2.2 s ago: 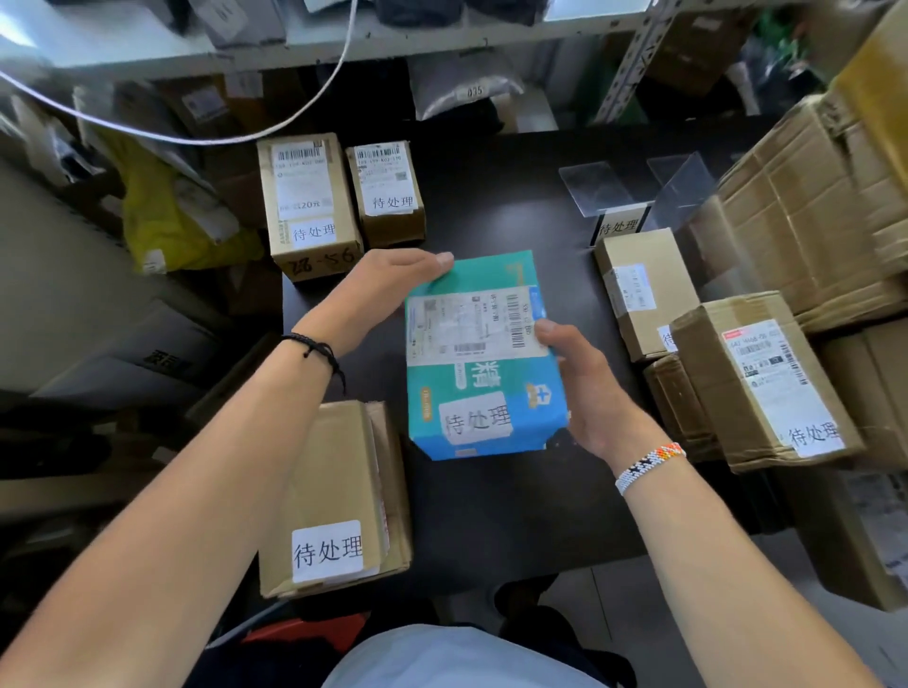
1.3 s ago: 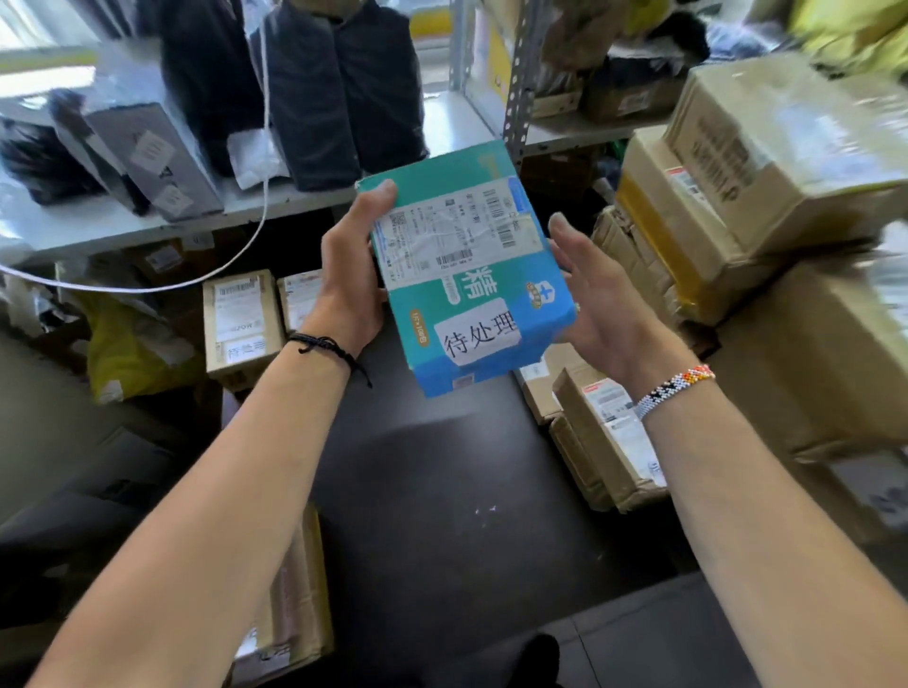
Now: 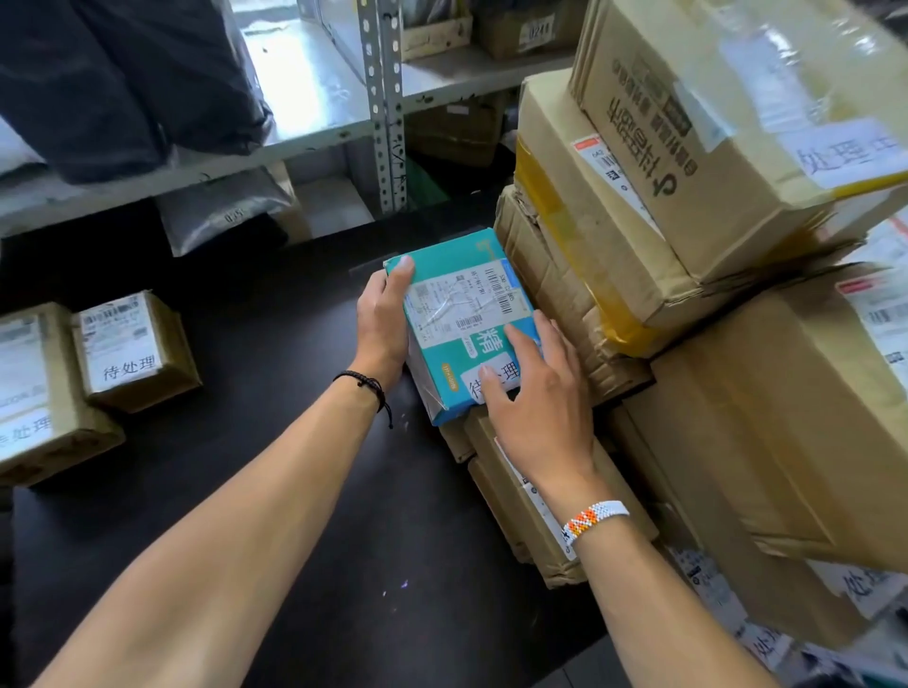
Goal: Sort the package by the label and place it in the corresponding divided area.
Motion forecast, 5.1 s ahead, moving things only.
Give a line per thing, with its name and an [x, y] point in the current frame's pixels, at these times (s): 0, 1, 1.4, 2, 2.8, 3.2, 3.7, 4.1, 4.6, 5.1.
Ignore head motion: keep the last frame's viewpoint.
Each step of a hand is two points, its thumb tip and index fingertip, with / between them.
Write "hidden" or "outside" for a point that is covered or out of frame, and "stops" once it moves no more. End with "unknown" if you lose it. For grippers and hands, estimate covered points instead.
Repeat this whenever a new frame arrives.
teal and blue box: [463, 322] [458, 332] [416, 340] stops
oblong cardboard box with long white label: [36, 394] [36, 394] [36, 394] [36, 394] [24, 432] [55, 435] [404, 295] [477, 284] [487, 280] [484, 280]
left hand: [416, 260]/[418, 281] [362, 280]/[378, 289] [186, 321]/[177, 350] outside outside outside [345, 346]/[343, 339] [447, 324]/[437, 318] [469, 331]/[456, 334] [266, 337]/[293, 359]
right hand: [481, 368]/[510, 324] [428, 380]/[472, 321] [238, 424]/[286, 348] [27, 445]/[73, 398] [20, 469]/[59, 428] [51, 495]/[83, 437] [462, 353]/[470, 304] [545, 345]/[536, 315] [531, 362]/[541, 331] [306, 363]/[313, 307]

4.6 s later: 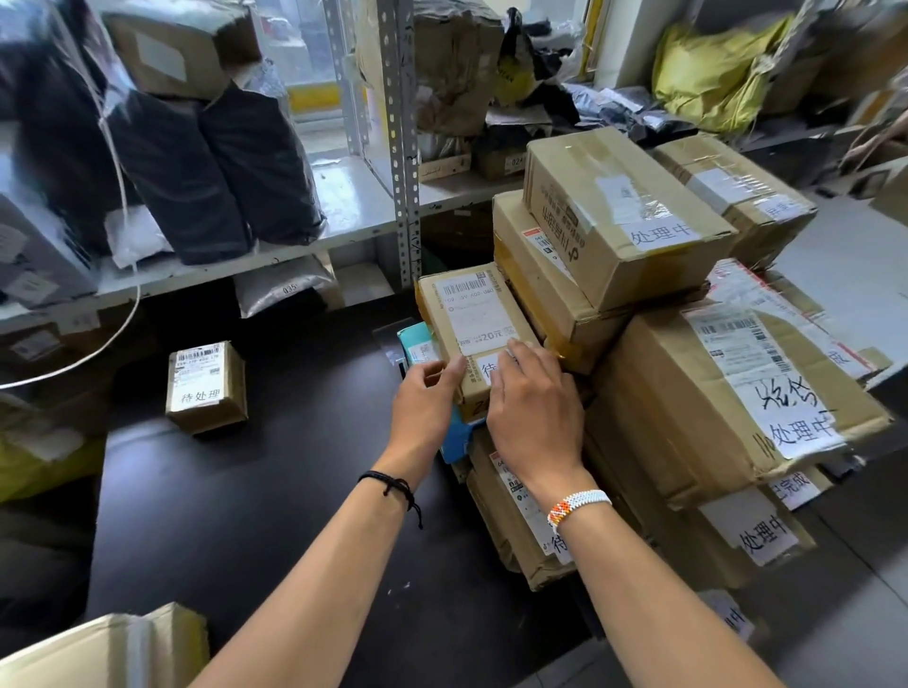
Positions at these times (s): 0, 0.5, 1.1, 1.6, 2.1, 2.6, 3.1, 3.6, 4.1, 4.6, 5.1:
small cardboard box with barcode label: [204, 384] [204, 384] [206, 383] [217, 389] [280, 365] [435, 414] [439, 451] [513, 455] [537, 449] [545, 446] [588, 438]
left hand: [457, 355]/[449, 362] [317, 358]/[332, 379] [162, 381]/[161, 373] [174, 388]/[193, 378] [236, 372]/[249, 357] [414, 446]/[416, 427] [435, 498]/[431, 472] [519, 496]/[506, 469] [535, 463]/[519, 449] [507, 467]/[512, 456] [269, 508]/[272, 470]
right hand: [498, 374]/[508, 355] [344, 370]/[351, 336] [214, 381]/[245, 354] [228, 390]/[221, 365] [299, 374]/[287, 339] [486, 442]/[464, 404] [516, 483]/[496, 431] [600, 490]/[582, 446] [590, 460]/[596, 424] [558, 482]/[578, 440] [286, 545]/[299, 478]

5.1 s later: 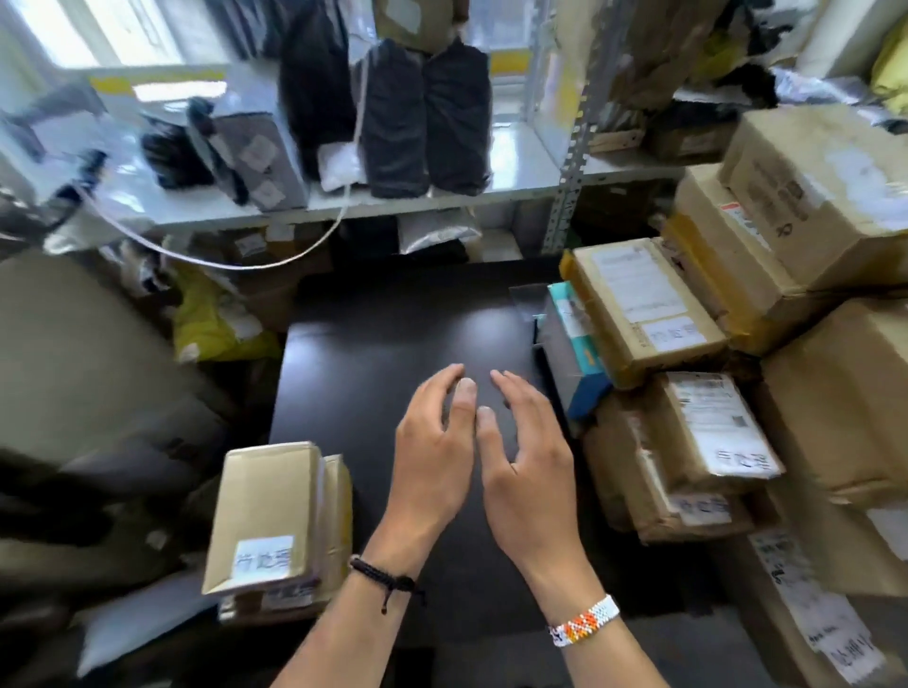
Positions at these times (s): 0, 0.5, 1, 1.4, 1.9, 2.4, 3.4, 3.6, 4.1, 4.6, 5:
plain cardboard box with small white sticker: [265, 518] [286, 516] [338, 404] [466, 273] [613, 262] [724, 403] [733, 404] [739, 403] [784, 427] stops
left hand: [466, 382]/[464, 359] [248, 453]/[251, 450] [275, 333]/[305, 346] [427, 218]/[424, 194] [601, 200]/[605, 173] [706, 350]/[697, 324] [709, 391]/[744, 390] [705, 375]/[724, 361] [486, 323]/[489, 306] [272, 406]/[267, 393] [276, 464]/[273, 453]
right hand: [485, 410]/[491, 367] [254, 500]/[308, 450] [342, 381]/[370, 354] [503, 249]/[520, 216] [689, 230]/[707, 197] [821, 374]/[811, 349] [773, 390]/[771, 397] [745, 379]/[745, 373] [528, 341]/[537, 314] [323, 458]/[364, 427] [309, 480]/[338, 479]

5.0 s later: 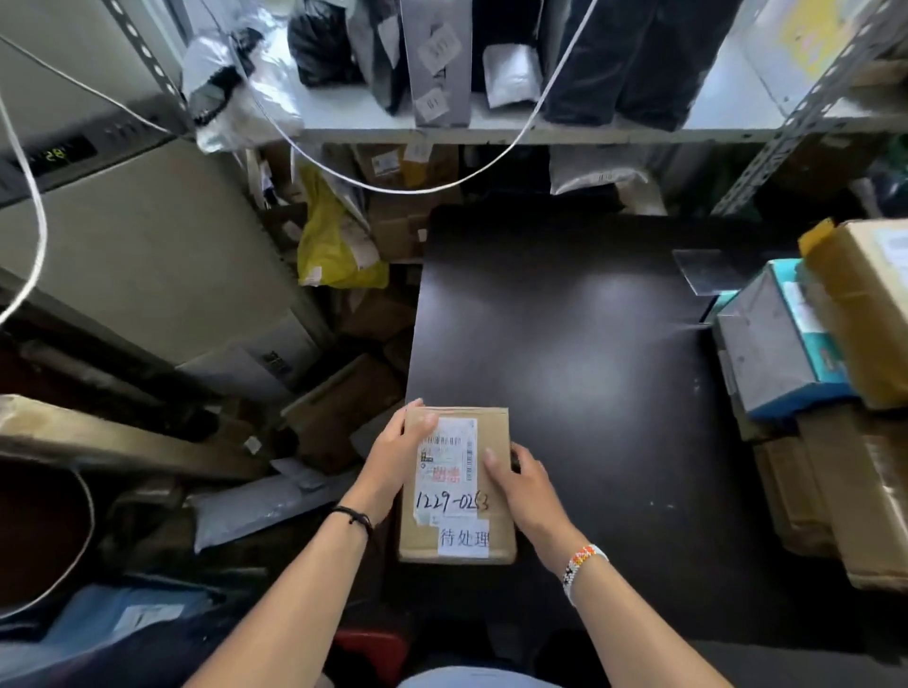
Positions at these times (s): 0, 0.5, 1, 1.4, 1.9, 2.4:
cardboard box marked 1229-0253: [457, 484] [568, 275] [902, 124] outside outside outside
left hand: [435, 419]/[422, 402] [529, 168]/[527, 180] outside outside outside outside/[907, 169]
right hand: [481, 446]/[490, 443] [614, 236]/[622, 220] outside outside outside outside

